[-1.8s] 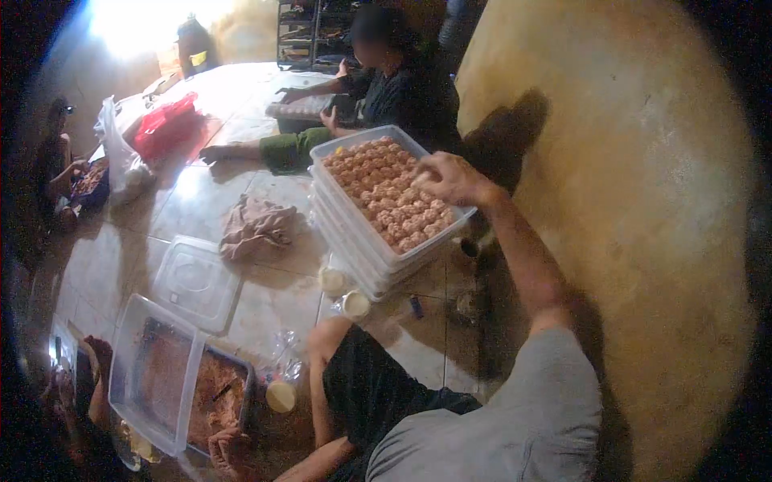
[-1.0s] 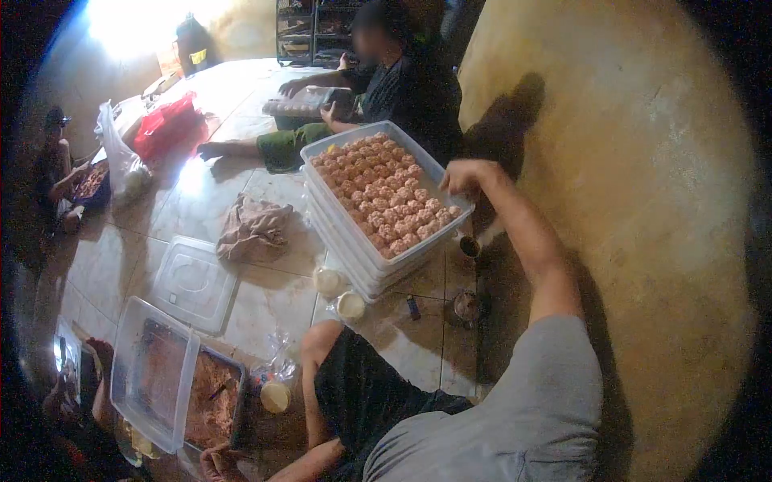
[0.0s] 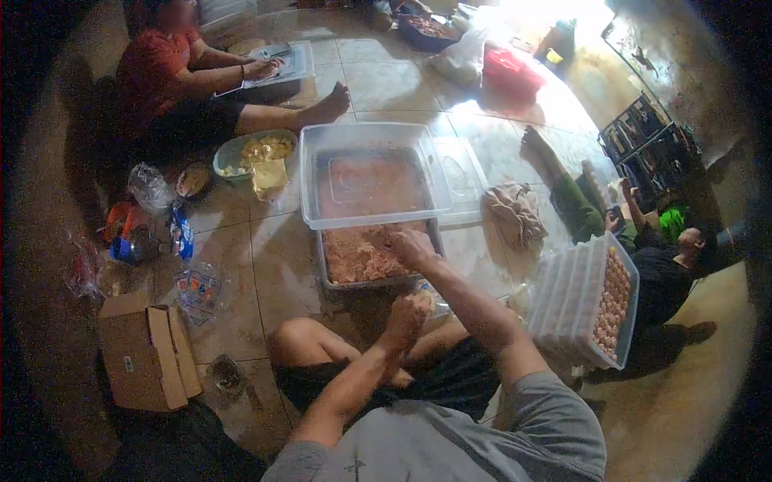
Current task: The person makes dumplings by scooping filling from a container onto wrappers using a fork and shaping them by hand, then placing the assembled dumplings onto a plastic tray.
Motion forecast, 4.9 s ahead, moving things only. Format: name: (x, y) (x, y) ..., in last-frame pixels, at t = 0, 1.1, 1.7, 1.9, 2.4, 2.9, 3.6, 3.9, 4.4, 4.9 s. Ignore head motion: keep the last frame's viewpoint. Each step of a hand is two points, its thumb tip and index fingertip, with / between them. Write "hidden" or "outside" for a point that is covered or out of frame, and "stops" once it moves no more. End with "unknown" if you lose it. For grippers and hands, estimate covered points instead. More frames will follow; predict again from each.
metal fork: (390, 245) hidden (403, 257) (402, 257) (401, 258) (399, 259) (397, 263) (423, 254) (400, 301) (402, 276)
dumpling wrapper with filling: (423, 298) (420, 304) (421, 306) (422, 306) (424, 305) (424, 305) (427, 316) (415, 285) (386, 289) (395, 330)
left hand: (427, 309)/(427, 305) (428, 323)/(426, 312) (429, 318)/(425, 305) (428, 315)/(430, 306) (428, 319)/(426, 310) (428, 319)/(425, 308) (433, 317)/(430, 314) (372, 271)/(405, 272) (337, 269)/(386, 256) (374, 297)/(407, 309)
right hand: (393, 246)/(381, 229) (381, 255)/(372, 248) (411, 247)/(405, 248) (400, 229)/(397, 226) (398, 248)/(392, 233) (406, 261)/(394, 256) (403, 265)/(402, 263) (439, 263)/(435, 254) (426, 315)/(423, 306) (400, 246)/(398, 244)

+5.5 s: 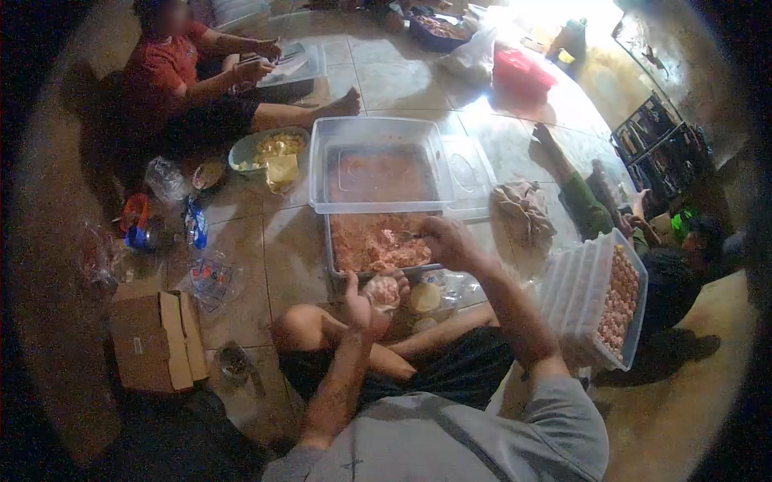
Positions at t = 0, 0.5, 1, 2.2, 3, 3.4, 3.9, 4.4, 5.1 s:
metal fork: (409, 236) (386, 302) (396, 294) (406, 281) hidden hidden hidden (422, 287) (434, 291)
dumpling wrapper with filling: (384, 292) (383, 285) (380, 296) (373, 269) (392, 294) (395, 294) (385, 291) (389, 288) (392, 295)
left hand: (349, 272)/(389, 269) (337, 266)/(391, 261) (336, 269)/(390, 270) (412, 280)/(392, 275) (416, 305)/(404, 284) (422, 304)/(409, 290) (415, 292)/(400, 288) (403, 293)/(391, 285) (408, 300)/(397, 287)
right hand: (427, 240)/(424, 233) (415, 324)/(409, 307) (426, 307)/(423, 297) (431, 297)/(428, 286) (417, 325)/(405, 314) (418, 330)/(409, 312) (403, 326)/(407, 306) (449, 304)/(442, 295) (446, 308)/(450, 307)

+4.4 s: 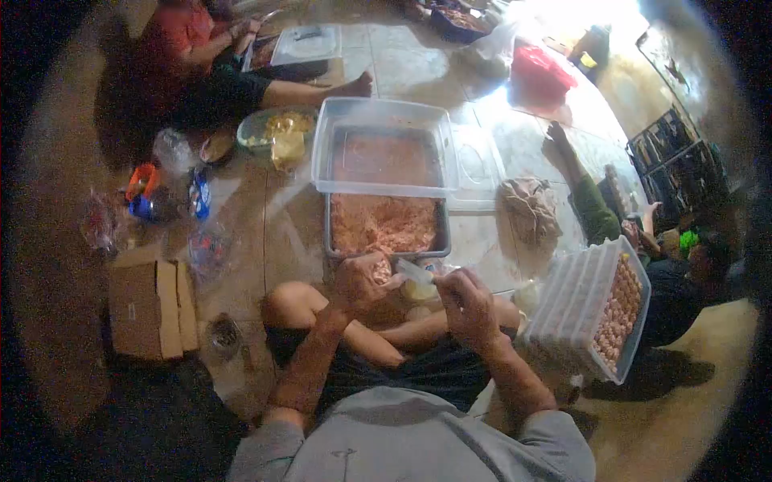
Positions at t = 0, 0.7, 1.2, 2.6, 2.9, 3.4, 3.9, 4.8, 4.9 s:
metal fork: (417, 274) (430, 279) (432, 276) (401, 274) (401, 275) (411, 233) stops
dumpling wrapper with filling: (381, 271) (385, 278) (369, 273) (383, 271) (378, 270) (546, 318) (640, 341) (625, 341) hidden
left hand: (395, 277)/(384, 268) (398, 285)/(389, 270) (397, 286)/(388, 269) (400, 271)/(395, 263) (396, 281)/(382, 262) (400, 296)/(396, 238) (393, 270)/(398, 237) (406, 284)/(414, 266) (426, 296)/(428, 278)
right hand: (440, 293)/(434, 283) (436, 296)/(440, 295) (438, 294)/(439, 291) (421, 295)/(424, 292) (421, 293)/(422, 288) (399, 260)/(401, 245) (639, 341)/(643, 336) (643, 346)/(643, 338) (647, 311)/(649, 310)

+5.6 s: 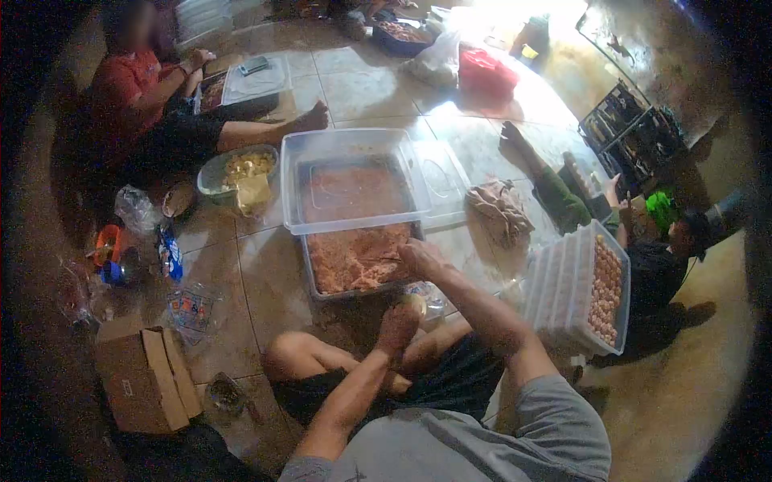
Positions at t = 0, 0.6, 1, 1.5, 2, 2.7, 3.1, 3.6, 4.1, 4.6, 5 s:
metal fork: (397, 263) (387, 264) (380, 265) (371, 266) hidden hidden (391, 263) (389, 247) (397, 285) (392, 306) (383, 299)
dumpling wrapper with filling: (414, 305) (412, 308) (413, 311) (410, 311) (409, 311) (411, 309) (415, 308) (409, 310) (378, 276) (364, 301) (364, 309)
left hand: (412, 319)/(413, 314) (425, 318)/(425, 305) (411, 319)/(409, 309) (413, 315)/(413, 304) (416, 327)/(410, 312) (414, 330)/(409, 317) (412, 329)/(409, 310) (407, 309)/(406, 306) (326, 265)/(382, 254) (322, 278)/(378, 271) (317, 293)/(373, 283)
right hand: (401, 257)/(405, 255) (389, 251)/(381, 238) (369, 238)/(364, 232) (377, 261)/(364, 258) (396, 247)/(387, 238) (400, 262)/(400, 260) (397, 266)/(403, 269) (400, 246)/(402, 245) (422, 295)/(417, 288) (421, 324)/(411, 300) (406, 314)/(405, 307)

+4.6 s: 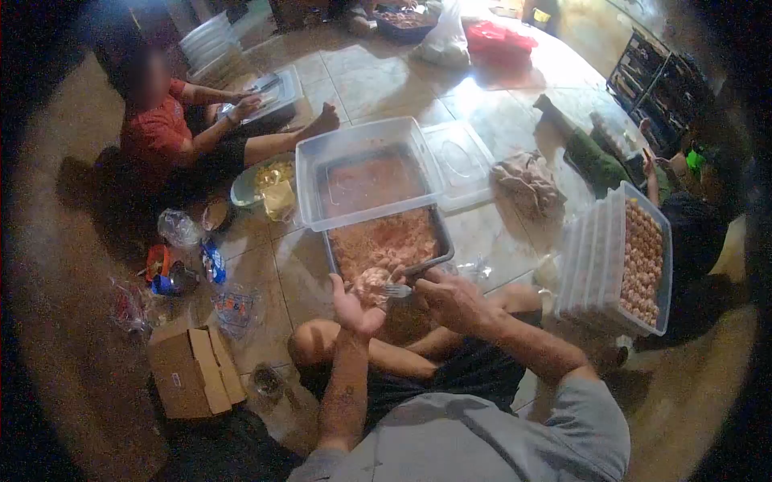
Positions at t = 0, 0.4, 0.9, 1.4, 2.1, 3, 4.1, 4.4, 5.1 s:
metal fork: (399, 290) (391, 284) (403, 309) (406, 303) (409, 293) hidden hidden (406, 307) (389, 252)
dumpling wrapper with filling: (373, 287) (374, 295) (385, 294) (407, 298) (384, 294) (388, 305) (380, 293) (361, 301) (383, 309)
left hand: (330, 268)/(383, 257) (329, 282)/(380, 269) (338, 283)/(387, 273) (365, 281)/(393, 270) (413, 303)/(400, 290) (409, 306)/(392, 291) (411, 298)/(393, 280) (387, 307)/(371, 281) (402, 317)/(389, 309)
right hand: (427, 307)/(412, 283) (411, 297)/(410, 290) (429, 319)/(419, 309) (414, 298)/(413, 295) (431, 306)/(421, 293) (418, 336)/(410, 317) (409, 329)/(407, 306) (437, 317)/(430, 310) (414, 269)/(410, 259)

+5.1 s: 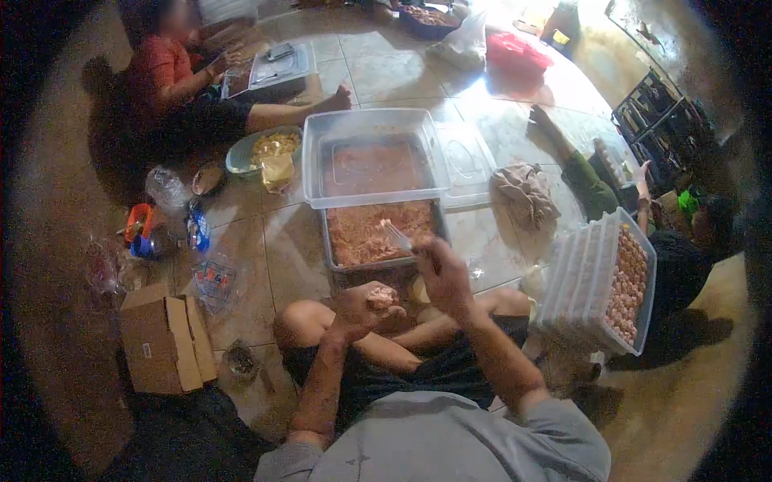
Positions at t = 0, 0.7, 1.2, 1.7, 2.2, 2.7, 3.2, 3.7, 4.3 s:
metal fork: (399, 239) (407, 272) (424, 267) (421, 271) (404, 279) (392, 288) (394, 283) (397, 288) (405, 236)
dumpling wrapper with filling: (381, 296) (387, 285) (383, 283) (376, 290) (376, 289) (374, 287) (380, 280) (381, 282) hidden
left hand: (400, 307)/(388, 297) (409, 288)/(396, 283) (408, 289)/(394, 276) (402, 288)/(395, 279) (398, 296)/(385, 285) (395, 284)/(385, 280) (400, 282)/(389, 276) (404, 289)/(390, 278) (435, 306)/(428, 268)
right hand: (422, 259)/(420, 248) (438, 287)/(438, 274) (445, 289)/(447, 282) (435, 296)/(436, 291) (430, 297)/(432, 290) (423, 299)/(424, 291) (422, 299)/(422, 291) (421, 301)/(421, 296) (416, 284)/(415, 255)

